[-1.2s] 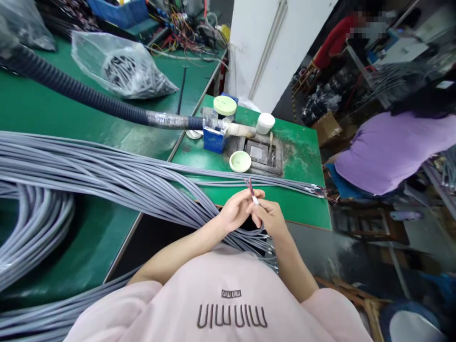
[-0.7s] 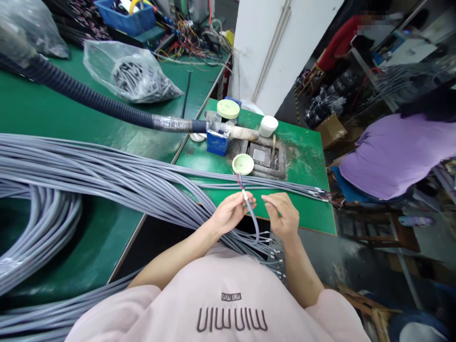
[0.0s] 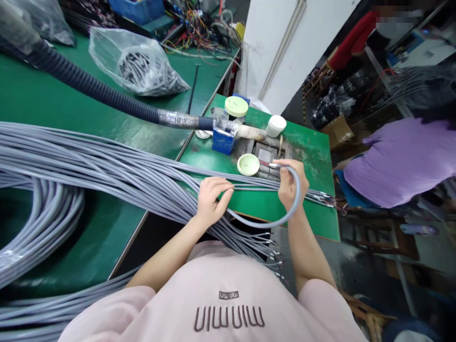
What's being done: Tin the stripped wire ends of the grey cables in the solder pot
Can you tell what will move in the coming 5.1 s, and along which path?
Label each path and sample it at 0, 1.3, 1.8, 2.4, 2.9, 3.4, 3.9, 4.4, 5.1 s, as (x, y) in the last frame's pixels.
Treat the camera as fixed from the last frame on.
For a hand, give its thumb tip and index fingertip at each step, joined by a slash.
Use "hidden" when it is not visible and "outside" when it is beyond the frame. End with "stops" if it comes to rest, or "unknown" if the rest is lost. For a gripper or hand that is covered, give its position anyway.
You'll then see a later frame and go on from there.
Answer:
grey cable with stripped wire ends: (285, 219) (274, 196) (273, 177) (272, 178) (266, 240) (265, 253) (266, 252) (265, 248) (264, 247)
left hand: (232, 191)/(235, 189) (224, 189)/(227, 188) (224, 188)/(226, 186) (224, 188)/(227, 187) (254, 207)/(256, 222) (265, 220)/(263, 230) (266, 219)/(264, 228) stops
right hand: (283, 170)/(276, 165) (264, 151)/(260, 152) (280, 141)/(275, 142) (278, 145)/(275, 146) (264, 226)/(256, 223) (268, 244)/(257, 242) (270, 243)/(258, 241) (265, 236)/(261, 237) (264, 233)/(261, 238)

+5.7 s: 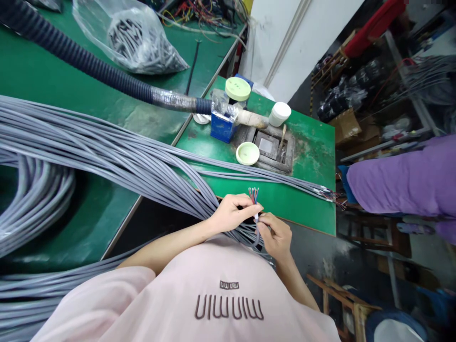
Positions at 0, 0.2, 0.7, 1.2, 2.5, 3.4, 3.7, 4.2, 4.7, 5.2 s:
grey cable with stripped wire ends: (257, 237) (257, 238) (261, 236) (267, 185) (283, 188) stops
grey cable with stripped wire ends: hidden hidden hidden hidden (274, 224) (268, 224) (268, 223) (270, 219) (268, 230) (264, 226)
left hand: (263, 207)/(257, 219) (263, 207)/(256, 219) (271, 223)/(267, 222) (256, 188)/(253, 182) (279, 203)/(275, 200) (273, 187)/(272, 190) (273, 191)/(268, 194) (267, 186)/(261, 190) (274, 205)/(266, 206) (268, 199)/(261, 202)
right hand: (260, 223)/(256, 227) (259, 223)/(256, 228) (265, 231)/(265, 236) (257, 245)/(255, 251) (270, 224)/(261, 221) (263, 226)/(254, 224) (264, 226)/(254, 223) (266, 223)/(263, 209) (266, 205)/(267, 197) (267, 203)/(262, 206)

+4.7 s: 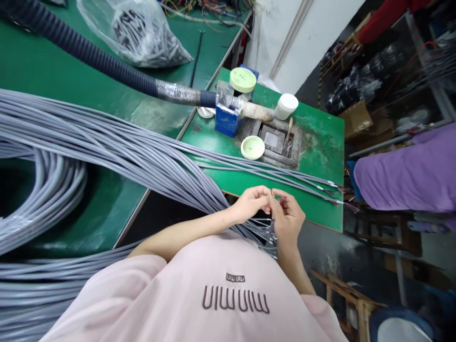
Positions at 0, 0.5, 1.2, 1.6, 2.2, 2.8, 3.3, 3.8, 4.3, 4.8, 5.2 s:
grey cable with stripped wire ends: (273, 223) (269, 219) (276, 199) (277, 197) (285, 189) (283, 187) (285, 186) (288, 198) (294, 229) (279, 250) (275, 257)
left hand: (279, 198)/(271, 200) (274, 193)/(266, 196) (241, 184)/(240, 185) (240, 184)/(239, 184) (239, 184)/(240, 183) (239, 183)/(240, 182) (239, 184)/(240, 184) (240, 184)/(239, 183) (240, 186)/(240, 184) (268, 214)/(268, 203) (268, 219)/(262, 219)
right hand: (271, 199)/(272, 191) (272, 196)/(267, 200) (257, 145)/(261, 153) (251, 145)/(255, 149) (280, 136)/(281, 142) (279, 138)/(279, 142) (279, 139)/(279, 142) (287, 142)/(289, 153) (300, 185)/(296, 195) (283, 213)/(276, 221) (273, 218)/(267, 224)

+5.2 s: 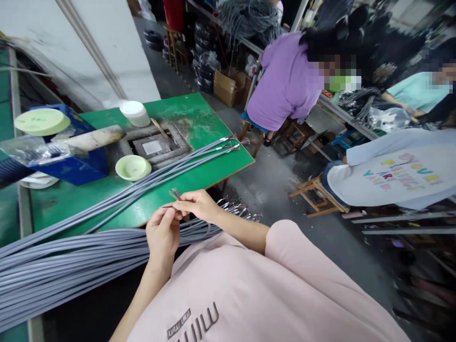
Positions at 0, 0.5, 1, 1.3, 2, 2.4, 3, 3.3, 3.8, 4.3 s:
grey cable with stripped wire ends: (208, 226) (179, 217) (187, 226) (187, 233) (194, 233) (188, 239) (183, 234) (181, 233) (180, 213) (175, 185)
left hand: (176, 209)/(176, 213) (169, 211)/(167, 215) (176, 213)/(175, 220) (180, 214)/(187, 220) (186, 220)/(195, 220) (182, 226)/(191, 225) (173, 220)/(182, 218) (163, 217)/(173, 215) (142, 213)/(151, 206) (122, 214)/(126, 210)
right hand: (170, 205)/(182, 213) (174, 220)/(174, 223) (184, 229)/(183, 235) (184, 235)/(182, 240) (185, 211)/(187, 212) (183, 188)/(184, 197) (171, 204)/(175, 211) (181, 207)/(169, 207) (164, 205)/(148, 199) (128, 150)/(128, 155)

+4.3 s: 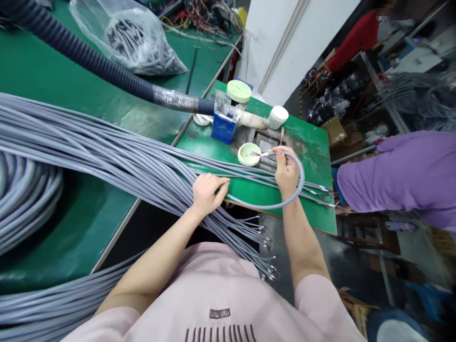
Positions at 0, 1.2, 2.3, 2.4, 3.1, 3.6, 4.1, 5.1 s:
grey cable with stripped wire ends: (284, 203) (270, 199) (272, 168) (272, 168) (290, 245) (260, 260) (263, 248) (259, 245)
left hand: (228, 184)/(230, 183) (226, 185)/(229, 184) (224, 185)/(227, 182) (224, 186)/(228, 182) (240, 197)/(242, 197) (263, 218)/(259, 229) (270, 230)/(260, 233) (256, 215)/(250, 217)
right hand: (280, 151)/(272, 151) (253, 149)/(252, 154) (283, 131)/(279, 137) (282, 131)/(278, 137) (280, 212)/(275, 202) (263, 249)/(258, 244) (259, 241)/(253, 248) (252, 234)/(247, 235)

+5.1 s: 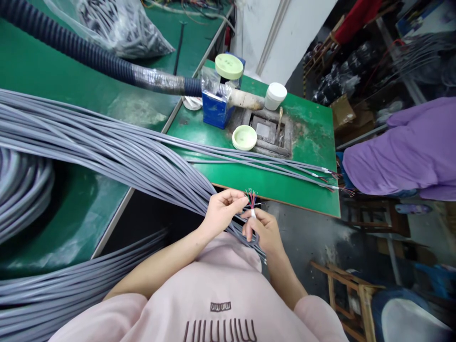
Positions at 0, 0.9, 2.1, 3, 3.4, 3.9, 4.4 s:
grey cable with stripped wire ends: (254, 228) (283, 192) (279, 226) (258, 226) (261, 226) (274, 244) (260, 168)
left hand: (250, 198)/(245, 201) (235, 184)/(235, 183) (239, 185)/(239, 187) (267, 213)/(256, 219) (269, 212)/(258, 217) (244, 185)/(242, 181) (232, 169)/(227, 165)
right hand: (247, 217)/(243, 219) (285, 133)/(290, 139) (268, 187)/(270, 169) (252, 221)/(256, 193) (252, 219)/(256, 193) (288, 219)/(294, 211) (290, 194)/(290, 185)

